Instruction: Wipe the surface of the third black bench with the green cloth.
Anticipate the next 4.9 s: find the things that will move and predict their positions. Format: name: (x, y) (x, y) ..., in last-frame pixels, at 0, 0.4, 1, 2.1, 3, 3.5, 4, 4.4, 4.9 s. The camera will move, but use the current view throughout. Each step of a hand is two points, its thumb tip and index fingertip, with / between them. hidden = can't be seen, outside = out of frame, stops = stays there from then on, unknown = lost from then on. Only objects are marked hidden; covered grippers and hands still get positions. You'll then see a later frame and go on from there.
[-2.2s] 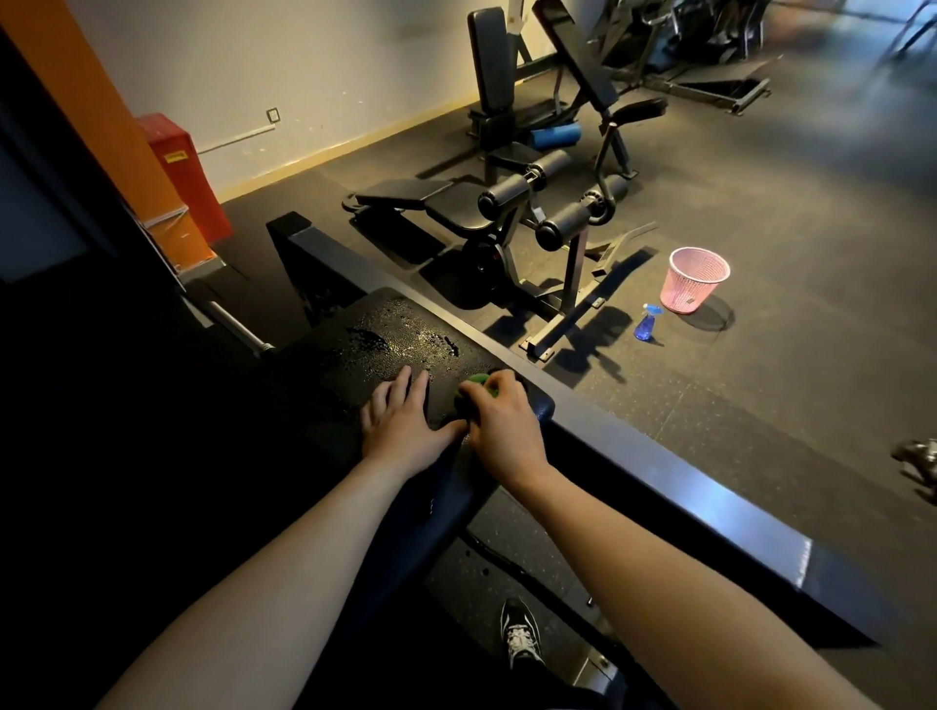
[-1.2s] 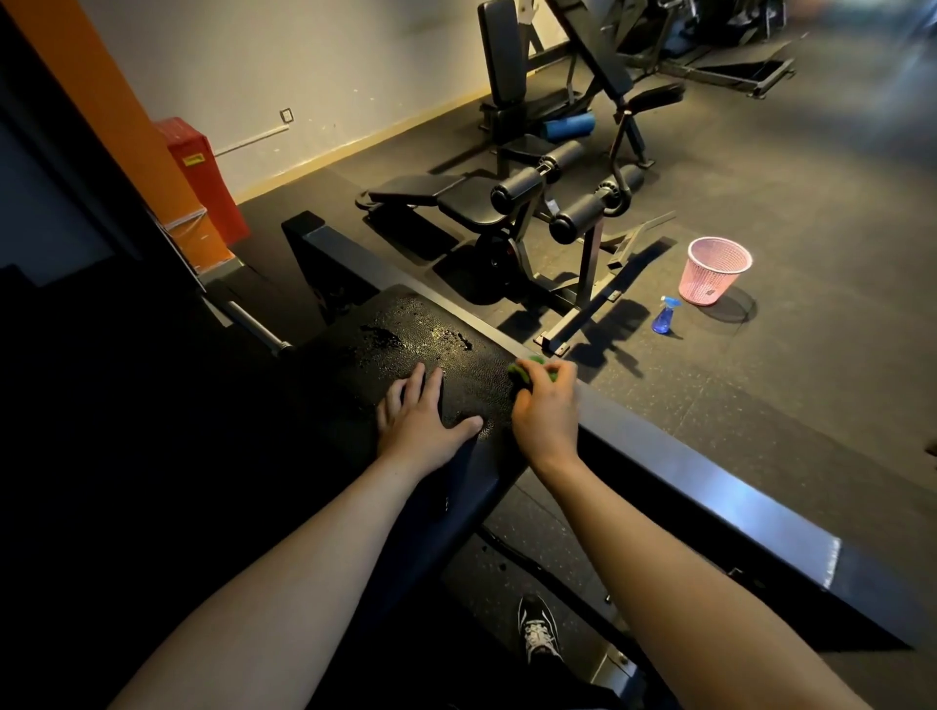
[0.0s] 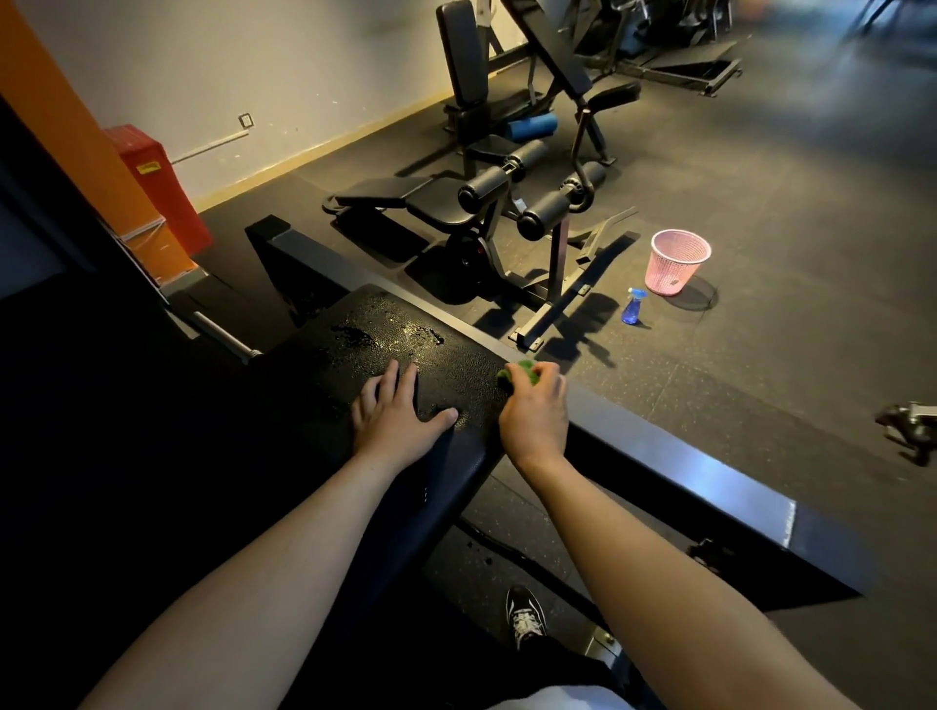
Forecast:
green cloth: (518, 373) (506, 357) (435, 339) (452, 347) (353, 290) (336, 282) (358, 280) (387, 293) (385, 302)
left hand: (453, 407)/(409, 360) (440, 392)/(407, 354) (418, 367)/(374, 336) (420, 368)/(375, 339) (370, 326)/(324, 306) (370, 326)/(322, 310) (364, 331)/(321, 309) (351, 339)/(316, 313) (352, 339)/(316, 313)
right hand: (517, 392)/(514, 363) (462, 380)/(454, 360) (436, 343)/(434, 333) (462, 347)/(457, 334) (366, 295)/(349, 285) (334, 306)/(313, 303) (368, 314)/(340, 302) (393, 316)/(380, 293) (391, 315)/(377, 303)

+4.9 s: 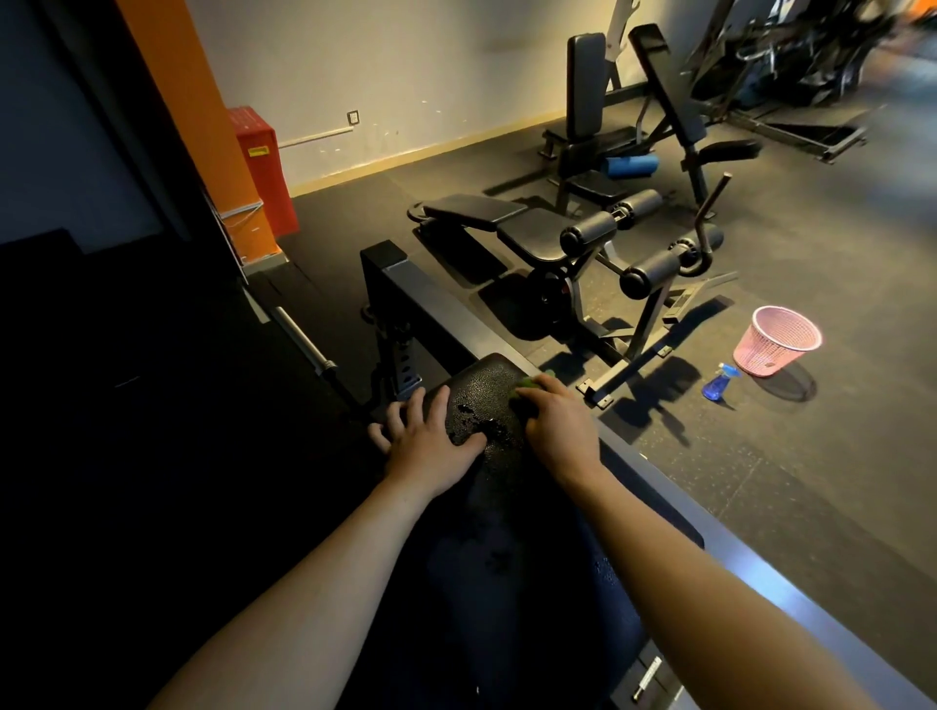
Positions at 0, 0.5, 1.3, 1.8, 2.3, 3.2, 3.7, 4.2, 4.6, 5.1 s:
green cloth: (524, 391) (492, 351) (512, 371) (556, 409) (449, 366) (468, 378) (499, 412) (516, 437) (477, 404) (600, 478)
left hand: (482, 429)/(442, 384) (479, 428)/(446, 384) (479, 430)/(444, 383) (525, 418)/(515, 386) (432, 376)/(445, 347) (459, 395)/(470, 370) (470, 438)/(507, 421) (517, 463)/(544, 444) (465, 418)/(479, 390) (598, 507)/(620, 497)
right hand: (530, 408)/(514, 388) (479, 384)/(465, 362) (515, 389)/(502, 363) (565, 428)/(556, 391) (540, 432)/(540, 396) (543, 428)/(542, 393) (550, 439)/(549, 410) (582, 473)/(592, 441) (584, 474)/(591, 443) (653, 526)/(651, 488)

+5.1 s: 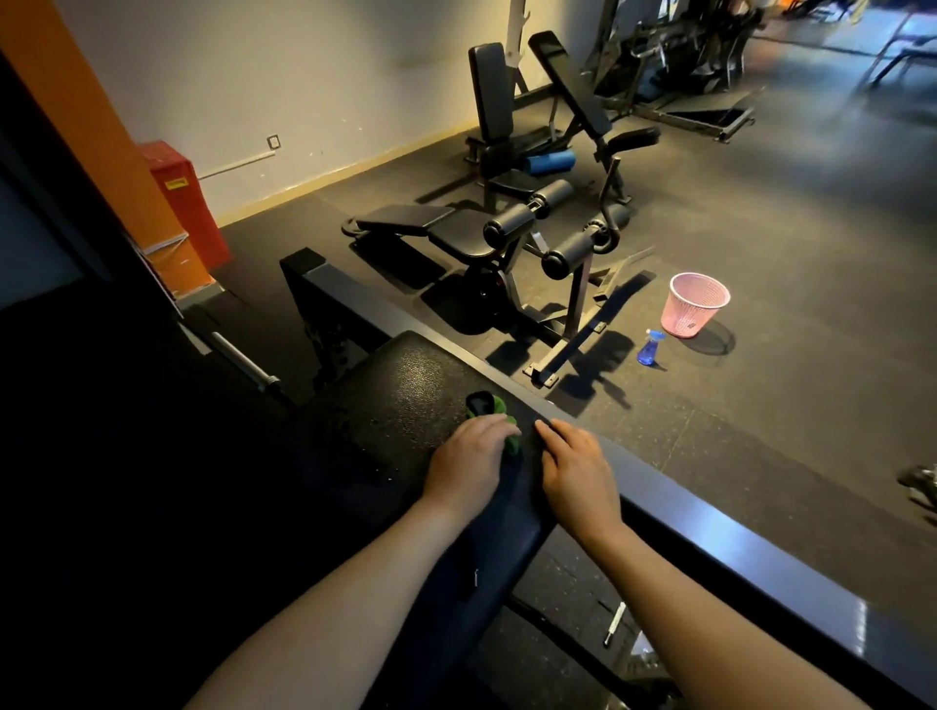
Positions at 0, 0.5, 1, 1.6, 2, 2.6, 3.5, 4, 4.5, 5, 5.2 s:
green cloth: (495, 414) (484, 411) (465, 414) (525, 442) (560, 435) (565, 431) (581, 496) (573, 475) (576, 509) (582, 508) (597, 498)
left hand: (495, 438)/(514, 427) (489, 434)/(503, 419) (466, 437)/(478, 420) (509, 458)/(527, 445) (556, 455)/(569, 441) (564, 452)/(573, 440) (555, 526)/(537, 471) (539, 537)/(524, 469) stops
right hand: (545, 447)/(543, 418) (548, 446)/(546, 415) (562, 463)/(561, 433) (579, 478)/(568, 436) (583, 474)/(571, 434) (584, 471)/(579, 434) (611, 475)/(611, 468) (575, 515)/(570, 460) (572, 545)/(582, 498) (570, 520)/(556, 524) (591, 500)/(574, 508)

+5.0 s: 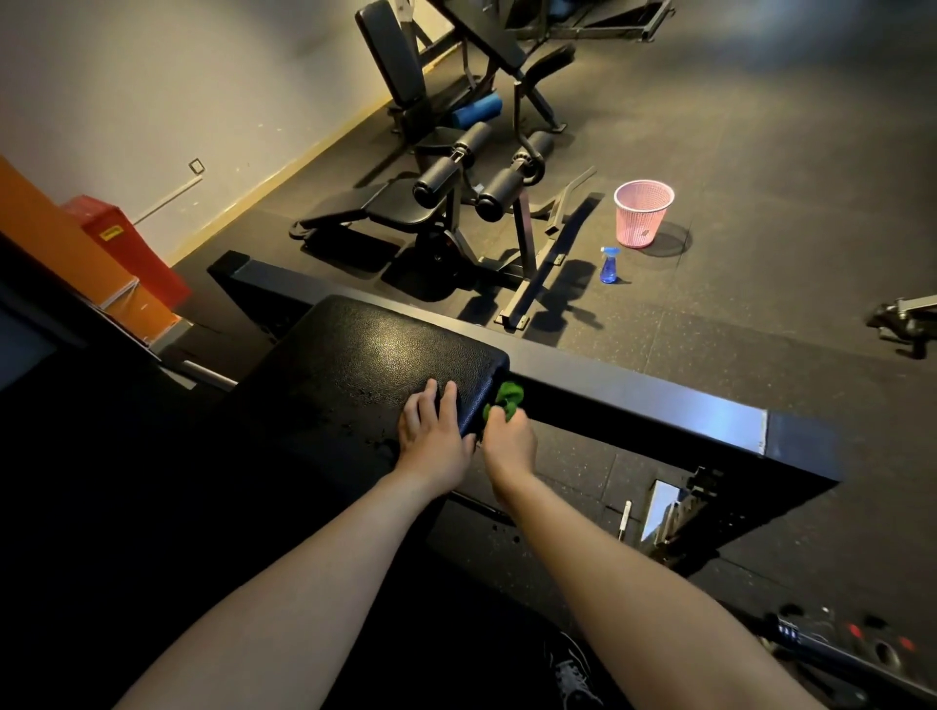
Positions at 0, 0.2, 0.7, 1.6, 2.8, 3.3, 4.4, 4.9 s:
green cloth: (505, 400) (514, 387) (499, 412) (425, 416) (395, 449) (399, 423) (454, 395) (408, 464)
left hand: (470, 429)/(445, 378) (470, 429)/(446, 378) (471, 429)/(445, 378) (444, 477)/(378, 416) (406, 496)/(350, 439) (415, 497)/(349, 439) (432, 490)/(362, 442) (417, 498)/(368, 448)
right hand: (495, 411)/(487, 421) (507, 389)/(498, 402) (494, 413)/(484, 424) (441, 445)/(414, 420) (403, 493)/(382, 467) (414, 455)/(386, 423) (483, 415)/(451, 388) (434, 512)/(404, 486)

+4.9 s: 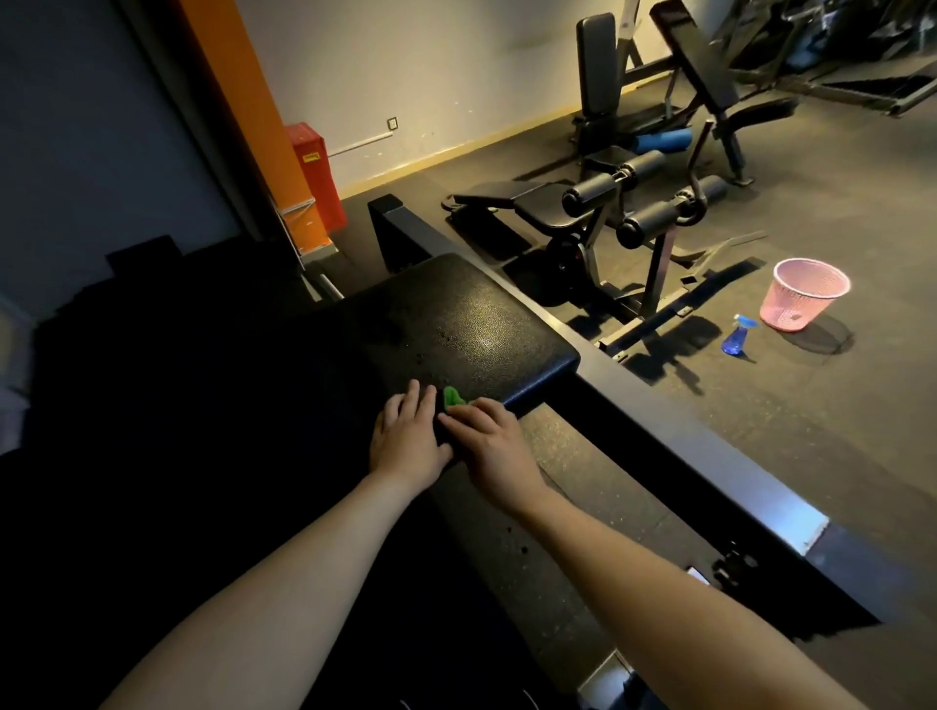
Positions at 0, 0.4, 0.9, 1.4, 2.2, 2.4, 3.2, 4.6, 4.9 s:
green cloth: (452, 403) (546, 379) (526, 392) (504, 416) (414, 414) (490, 369) (459, 343) (506, 356) (413, 367)
left hand: (449, 436)/(427, 378) (460, 430)/(428, 383) (460, 430)/(428, 384) (448, 447)/(431, 388) (406, 449)/(408, 398) (401, 412)/(390, 359) (407, 407)/(389, 352) stops
right hand: (457, 449)/(443, 420) (534, 413)/(532, 372) (535, 430)/(528, 389) (482, 448)/(486, 412) (405, 444)/(405, 412) (484, 391)/(485, 367) (456, 357)/(455, 344) (496, 377)/(505, 352) (409, 394)/(407, 366)

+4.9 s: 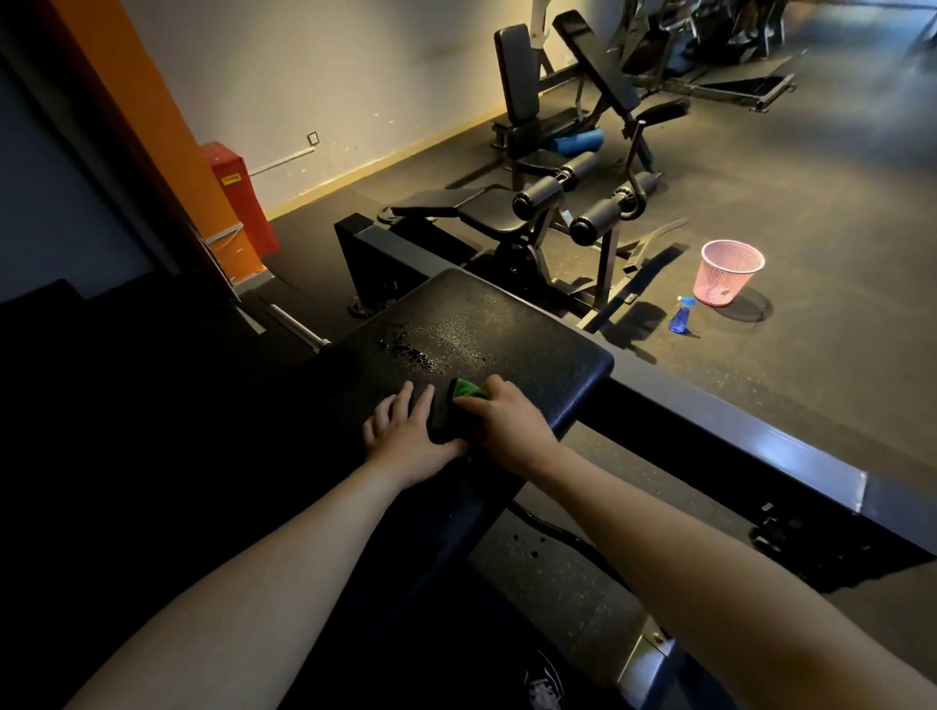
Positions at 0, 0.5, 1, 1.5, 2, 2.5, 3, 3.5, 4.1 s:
green cloth: (464, 394) (451, 354) (501, 324) (456, 356) (544, 376) (535, 371) (430, 335) (474, 314) (412, 309)
left hand: (467, 436)/(429, 382) (437, 406)/(388, 370) (438, 408)/(387, 371) (435, 406)/(387, 369) (430, 414)/(389, 372) (428, 415)/(392, 373) (396, 383)/(351, 345) (397, 384)/(350, 343) (397, 383)/(339, 344)
right hand: (466, 423)/(455, 394) (451, 375)/(441, 352) (492, 342)/(495, 317) (461, 385)/(449, 357) (536, 402)/(541, 376) (529, 394)/(531, 367) (420, 356)/(421, 331) (470, 331)/(473, 307) (414, 327)/(409, 304)

